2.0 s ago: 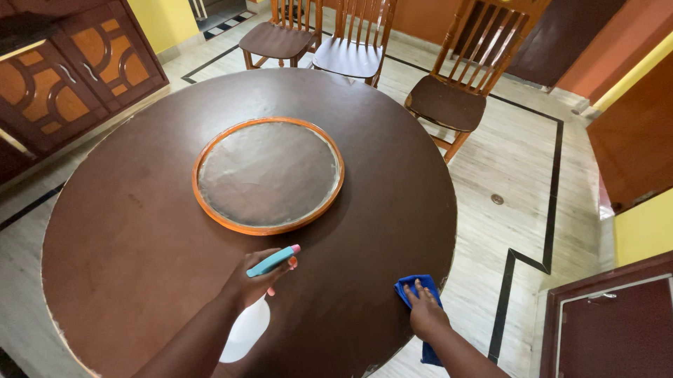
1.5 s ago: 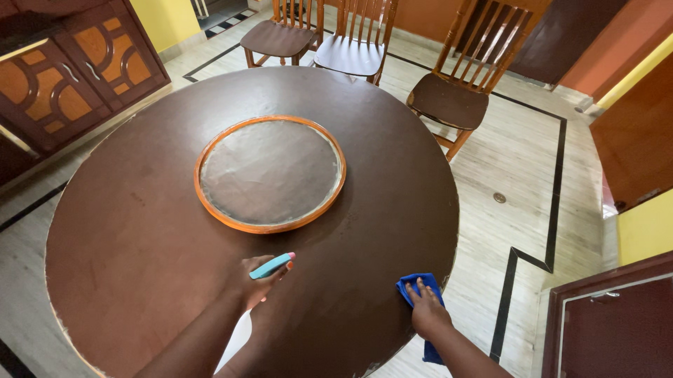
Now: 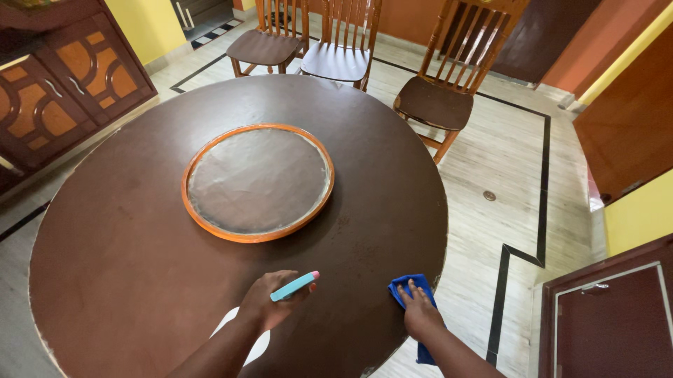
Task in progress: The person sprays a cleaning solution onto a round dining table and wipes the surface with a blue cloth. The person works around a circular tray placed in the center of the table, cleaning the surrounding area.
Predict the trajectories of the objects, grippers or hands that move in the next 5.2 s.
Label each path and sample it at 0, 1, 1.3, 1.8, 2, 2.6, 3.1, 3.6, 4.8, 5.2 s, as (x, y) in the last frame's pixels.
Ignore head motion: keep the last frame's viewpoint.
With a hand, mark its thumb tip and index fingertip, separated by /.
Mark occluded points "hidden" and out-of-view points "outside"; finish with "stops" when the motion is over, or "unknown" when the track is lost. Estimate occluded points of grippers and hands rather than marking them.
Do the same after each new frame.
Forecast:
white spray bottle with teal and pink trigger: (256, 323) (253, 290) (251, 292) (254, 291) (246, 287) (229, 272) (235, 266) (233, 263) (236, 258) (235, 258)
blue cloth: (416, 306) (417, 306) (417, 307) (384, 314) (377, 323) (436, 297) (380, 293) (361, 292) (345, 294) (335, 287)
left hand: (308, 288)/(309, 289) (264, 296)/(260, 243) (216, 276)/(219, 266) (266, 256)/(261, 255) (257, 245)/(248, 256) (236, 225)/(239, 232) (239, 223)/(241, 230) (238, 221)/(237, 228) stops
right hand: (419, 314)/(399, 284) (420, 316)/(400, 284) (419, 317)/(399, 286) (379, 324)/(355, 302) (365, 333)/(343, 313) (438, 303)/(419, 274) (370, 296)/(355, 274) (349, 301)/(333, 280) (329, 307)/(316, 284) (320, 298)/(304, 278)

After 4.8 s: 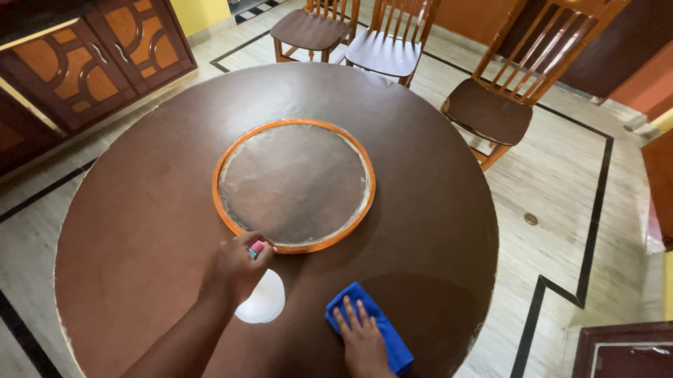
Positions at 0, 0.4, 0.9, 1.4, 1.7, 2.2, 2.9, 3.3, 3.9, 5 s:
white spray bottle with teal and pink trigger: (261, 289) (260, 288) (260, 287) (261, 288) (262, 289) (262, 289) (260, 290) (256, 295) (250, 302) (259, 305)
blue cloth: (368, 325) (359, 316) (354, 283) (397, 281) (397, 297) (441, 289) (464, 324) (423, 350) (369, 360) (460, 321)
left hand: (270, 247)/(268, 248) (269, 248)/(267, 248) (266, 247)/(265, 248) (268, 248)/(268, 249) (269, 248)/(267, 250) (271, 249)/(267, 250) (266, 246)/(266, 249) (263, 248)/(261, 249) (264, 255)/(261, 254) (260, 260)/(254, 259)
right hand: (350, 336)/(338, 308) (341, 326)/(326, 300) (339, 287)/(325, 262) (382, 281)/(371, 254) (384, 299)/(370, 271) (434, 291)/(418, 261) (461, 331)/(448, 294) (414, 358)/(401, 321) (351, 364)/(342, 328) (460, 328)/(442, 293)

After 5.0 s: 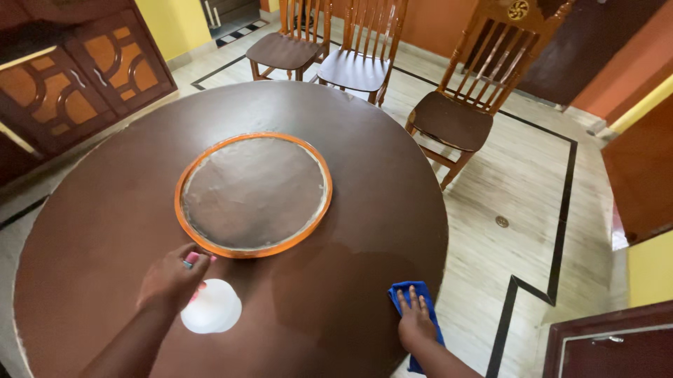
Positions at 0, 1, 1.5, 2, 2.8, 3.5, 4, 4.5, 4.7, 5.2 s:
white spray bottle with teal and pink trigger: (208, 298) (209, 292) (207, 289) (216, 294) (232, 306) (224, 311) stops
blue cloth: (416, 315) (428, 294) (404, 287) (399, 278) (435, 245) (414, 249) (396, 266) (434, 234) (433, 233) (381, 256)
left hand: (209, 257)/(206, 258) (200, 253)/(205, 259) (205, 252)/(209, 258) (202, 258)/(207, 265) (212, 272)/(212, 280) (193, 270)/(186, 279) (192, 269)/(191, 277) (192, 269)/(191, 278) (192, 269)/(193, 278) (193, 269)/(194, 274)
right hand: (415, 322)/(400, 290) (423, 296)/(415, 269) (399, 290)/(390, 261) (397, 286)/(379, 261) (431, 249)/(419, 226) (407, 256)/(389, 237) (390, 278)/(366, 266) (430, 238)/(411, 219) (427, 237)/(411, 217) (377, 266)/(354, 253)

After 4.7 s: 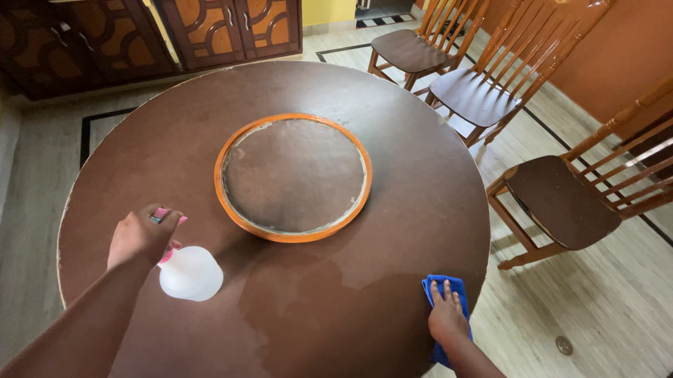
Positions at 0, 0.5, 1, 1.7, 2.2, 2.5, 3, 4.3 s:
blue cloth: (448, 311) (375, 301) (357, 296) (347, 269) (378, 264) (374, 288) (370, 273) (406, 291)
right hand: (439, 312)/(433, 280) (365, 309)/(349, 282) (345, 307)/(327, 280) (335, 272)/(326, 244) (368, 265)/(360, 238) (364, 293)/(354, 262) (357, 276)/(348, 249) (396, 292)/(387, 262)

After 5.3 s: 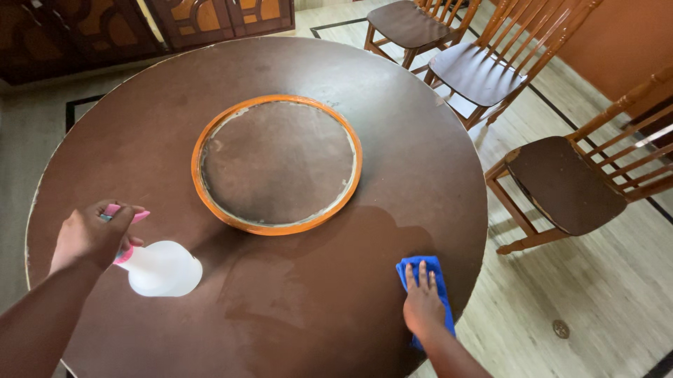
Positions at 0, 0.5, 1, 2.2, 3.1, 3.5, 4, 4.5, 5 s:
white spray bottle with teal and pink trigger: (153, 261) (153, 262) (153, 263) (152, 259) (179, 268) (238, 276) (293, 284) (299, 280) (297, 272)
blue cloth: (426, 295) (439, 282) (460, 290) (398, 346) (426, 325) (451, 299) (459, 284) (456, 292) (442, 298)
left hand: (131, 211)/(137, 217) (133, 210)/(135, 218) (133, 211)/(136, 218) (142, 207)/(141, 214) (171, 217)/(170, 225) (227, 226)/(222, 231) (281, 235)/(279, 246) (293, 230)/(286, 237) (298, 225)/(287, 234)
right hand: (418, 296)/(412, 262) (431, 280)/(426, 250) (451, 287)/(449, 256) (391, 357)/(385, 321) (415, 326)/(420, 293) (442, 300)/(440, 269) (453, 285)/(444, 255) (448, 291)/(440, 262) (436, 299)/(429, 269)

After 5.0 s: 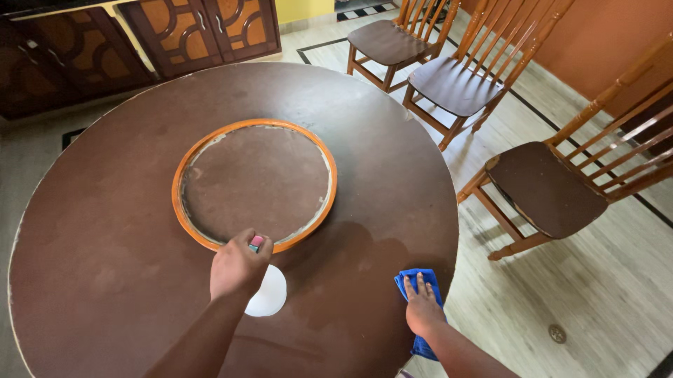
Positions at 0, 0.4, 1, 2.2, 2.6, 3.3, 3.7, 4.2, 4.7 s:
white spray bottle with teal and pink trigger: (266, 285) (266, 279) (285, 281) (301, 293) (315, 288) (337, 301) (340, 304) stops
blue cloth: (422, 305) (431, 292) (446, 259) (447, 252) stops
left hand: (265, 240)/(257, 249) (266, 240)/(263, 246) (276, 242)/(272, 249) (312, 293)/(267, 269) (318, 263)/(293, 246) (352, 229)/(346, 242) (360, 232)/(350, 249) (372, 245)/(363, 258) (388, 254)/(380, 260)
right hand: (416, 307)/(408, 277) (425, 296)/(418, 266) (441, 261)/(429, 236) (441, 255)/(429, 232) stops

